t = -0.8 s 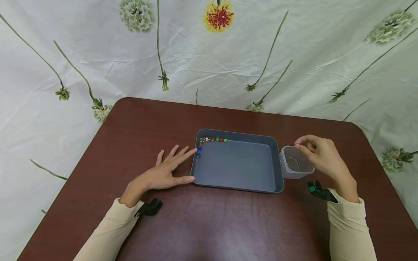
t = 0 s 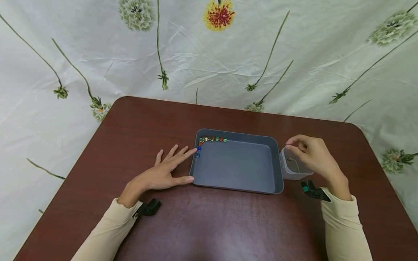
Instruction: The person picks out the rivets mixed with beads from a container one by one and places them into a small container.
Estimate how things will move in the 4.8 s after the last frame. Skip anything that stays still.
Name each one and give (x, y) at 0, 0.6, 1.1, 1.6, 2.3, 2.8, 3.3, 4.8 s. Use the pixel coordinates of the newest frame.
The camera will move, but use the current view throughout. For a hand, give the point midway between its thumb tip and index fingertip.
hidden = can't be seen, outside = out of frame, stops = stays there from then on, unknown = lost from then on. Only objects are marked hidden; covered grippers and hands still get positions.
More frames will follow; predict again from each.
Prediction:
right hand: (277, 147) (265, 144) (256, 142) (243, 139) (220, 138) (209, 139) (205, 141) (203, 142)

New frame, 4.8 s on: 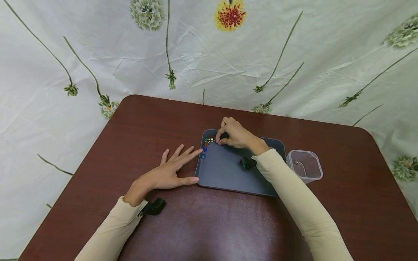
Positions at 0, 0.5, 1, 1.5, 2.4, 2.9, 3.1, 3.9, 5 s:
small brass rivet: (218, 142) (219, 142) (222, 143) (232, 142) (249, 142) (276, 145) (280, 147) (295, 153) (300, 157)
right hand: (209, 143) (210, 143) (213, 142) (223, 142) (240, 142) (268, 147) (273, 148) (288, 154) (292, 157)

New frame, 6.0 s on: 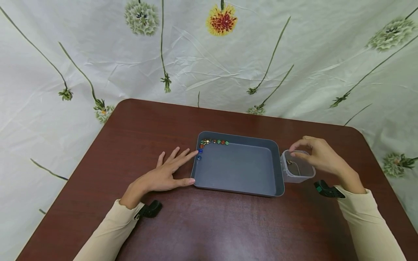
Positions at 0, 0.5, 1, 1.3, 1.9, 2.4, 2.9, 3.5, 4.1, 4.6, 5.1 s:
right hand: (282, 154) (273, 151) (258, 149) (248, 148) (230, 148) (218, 148) (208, 147) (197, 145) stops

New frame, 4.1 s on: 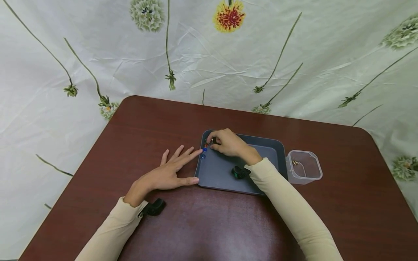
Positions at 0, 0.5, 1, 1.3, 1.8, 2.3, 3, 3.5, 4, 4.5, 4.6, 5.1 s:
small brass rivet: (209, 144) (211, 144) (211, 144) (211, 143) (211, 144) (212, 142) (225, 141) (238, 142) (256, 144) (275, 144) (279, 145) (294, 152)
right hand: (200, 145) (203, 144) (203, 144) (202, 143) (202, 143) (204, 143) (216, 141) (230, 143) (248, 144) (267, 146) (271, 147) (285, 154)

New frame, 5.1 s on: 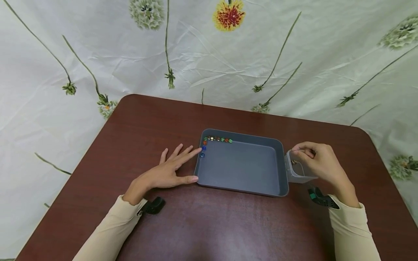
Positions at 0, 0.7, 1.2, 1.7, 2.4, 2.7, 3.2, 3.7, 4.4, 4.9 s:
small brass rivet: (293, 151) (300, 150) (301, 150) (292, 162) stops
right hand: (284, 153) (291, 153) (293, 152) (293, 152) (288, 153) (282, 152) (268, 148) (252, 146) (230, 140) (217, 137)

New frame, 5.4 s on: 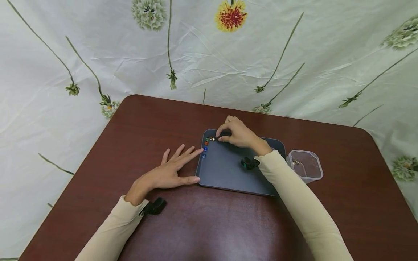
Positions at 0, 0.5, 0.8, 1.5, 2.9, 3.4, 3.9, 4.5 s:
small brass rivet: (213, 139) (213, 139) (213, 140) (214, 141) (217, 141) (226, 139) (246, 141) (265, 158)
right hand: (209, 139) (205, 139) (205, 140) (205, 142) (208, 141) (218, 140) (238, 142) (258, 147)

